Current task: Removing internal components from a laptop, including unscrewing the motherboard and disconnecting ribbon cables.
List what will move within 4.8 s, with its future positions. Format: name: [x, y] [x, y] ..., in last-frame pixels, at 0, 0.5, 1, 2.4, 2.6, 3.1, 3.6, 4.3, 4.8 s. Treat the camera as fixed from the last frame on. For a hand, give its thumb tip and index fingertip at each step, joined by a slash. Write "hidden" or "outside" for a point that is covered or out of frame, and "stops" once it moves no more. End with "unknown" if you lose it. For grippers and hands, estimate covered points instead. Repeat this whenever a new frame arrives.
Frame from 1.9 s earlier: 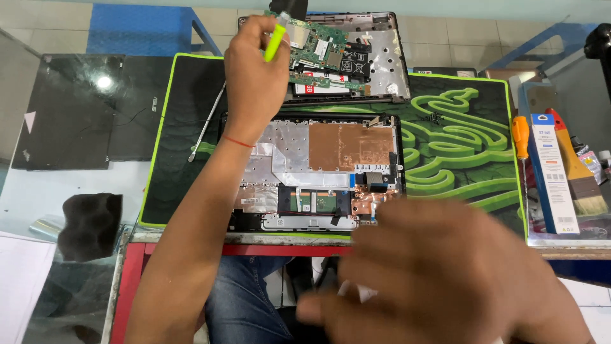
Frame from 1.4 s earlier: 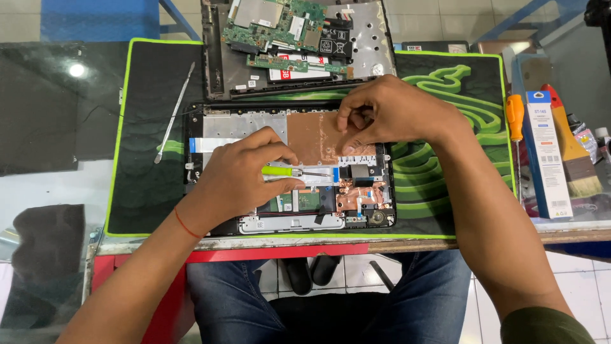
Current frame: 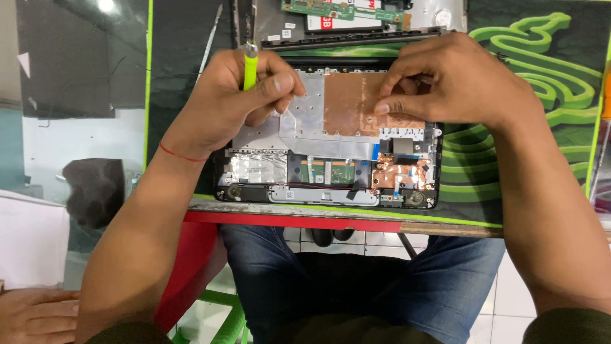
green-handled screwdriver: [251, 61] [288, 105] [262, 81] [274, 62] [273, 63] [272, 66] [349, 194] [368, 188] [262, 31]
white ribbon cable with blue ends: [291, 140] [286, 153] [299, 127] outside stops
left hand: [292, 82]/[300, 97] [294, 143]/[273, 113] [283, 112]/[276, 124] [290, 63]/[269, 86] [291, 66]/[274, 85] [292, 67]/[275, 84] [331, 170]/[343, 175] [349, 173]/[356, 161] [251, 35]/[253, 29]
right hand: [376, 114]/[381, 102] [320, 168]/[329, 138] [335, 130]/[341, 124] [341, 99]/[362, 94] [337, 108]/[362, 103] [340, 101]/[361, 100] [338, 101]/[364, 101] [344, 104]/[356, 99] [344, 108]/[350, 102]

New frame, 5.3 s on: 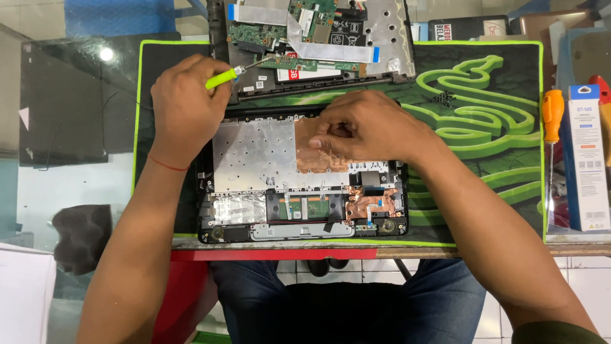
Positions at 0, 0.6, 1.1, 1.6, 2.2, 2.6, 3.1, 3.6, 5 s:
green-handled screwdriver: [229, 75] [272, 178] [295, 184] [267, 147] [174, 119] [185, 120] [182, 109] hidden hidden
laptop chassis with metal plate and copper foil: [301, 174] [301, 174] [301, 174] [301, 174] [301, 179] [303, 178] [305, 174] [290, 175] [281, 180]
left hand: [223, 80]/[228, 75] [273, 163]/[277, 162] [288, 166]/[288, 167] [272, 161]/[258, 141] [155, 114]/[163, 119] [151, 113]/[163, 134] [159, 115]/[174, 142] [170, 125]/[183, 137] [213, 92]/[222, 87]
right hand: [310, 145]/[322, 143] [311, 137]/[330, 138] [330, 86]/[346, 102] [346, 88]/[355, 86] [314, 116]/[305, 102] [313, 112]/[306, 102] [315, 112]/[307, 104] [276, 116]/[268, 105] [235, 111]/[261, 115]

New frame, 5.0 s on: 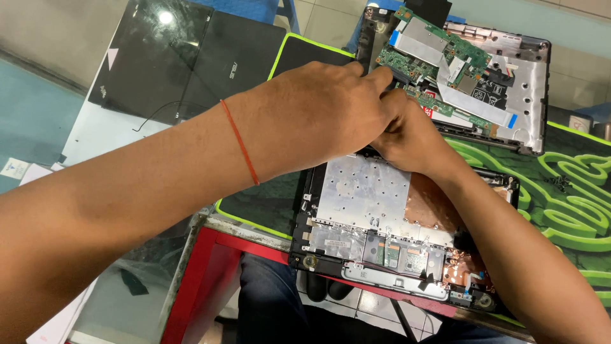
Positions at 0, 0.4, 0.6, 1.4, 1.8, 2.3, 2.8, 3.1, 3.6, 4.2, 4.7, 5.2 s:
green-handled screwdriver: hidden hidden hidden [370, 116] hidden hidden hidden hidden hidden [382, 124] [343, 92] [358, 113]
left hand: [359, 108]/[371, 106] [355, 109]/[368, 113] [356, 115]/[380, 109] [341, 96]/[359, 102] [357, 126]/[376, 118] [369, 116]/[371, 139] [380, 118]/[380, 137] [379, 107]/[377, 132] [387, 121]/[413, 105] [406, 132]/[389, 121] [367, 102]/[356, 89] [375, 128]/[377, 92]
right hand: [356, 130]/[387, 144] [358, 128]/[379, 138] [356, 129]/[372, 137] [368, 132]/[366, 126] [367, 141]/[372, 136] [365, 140]/[368, 148] [353, 140]/[357, 144] [358, 143]/[363, 145] [363, 136]/[369, 136] [365, 140]/[380, 146] [361, 139]/[359, 140] [369, 130]/[360, 131]

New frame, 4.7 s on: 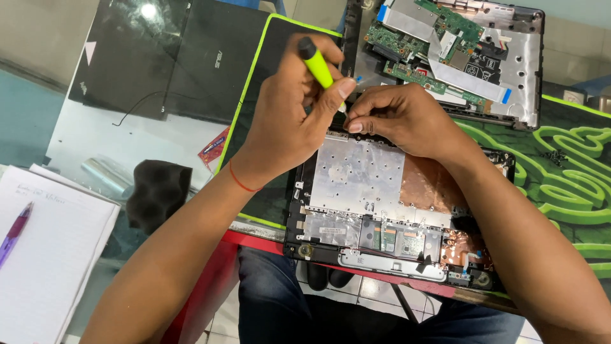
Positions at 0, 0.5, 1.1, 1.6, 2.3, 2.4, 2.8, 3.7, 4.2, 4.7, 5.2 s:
green-handled screwdriver: [324, 76] [343, 99] [355, 111] [357, 69] [325, 108] [325, 105] [324, 106] [351, 60] [329, 2] [321, 122] [317, 122]
left hand: [350, 85]/[338, 72] [362, 114]/[362, 75] [366, 123]/[376, 83] [376, 80]/[373, 21] [346, 121]/[343, 86] [343, 120]/[341, 89] [343, 122]/[340, 93] [363, 65]/[368, 43] [353, 16]/outside [324, 120]/[322, 123] [329, 120]/[330, 125]
right hand: [349, 127]/[347, 128] [356, 116]/[347, 119] [356, 122]/[355, 121] [355, 110]/[353, 120] [343, 143]/[350, 129] [343, 147]/[341, 126] [346, 143]/[342, 127] [342, 141]/[338, 124] [340, 133]/[333, 122] [347, 130]/[344, 127] [347, 126]/[348, 129]

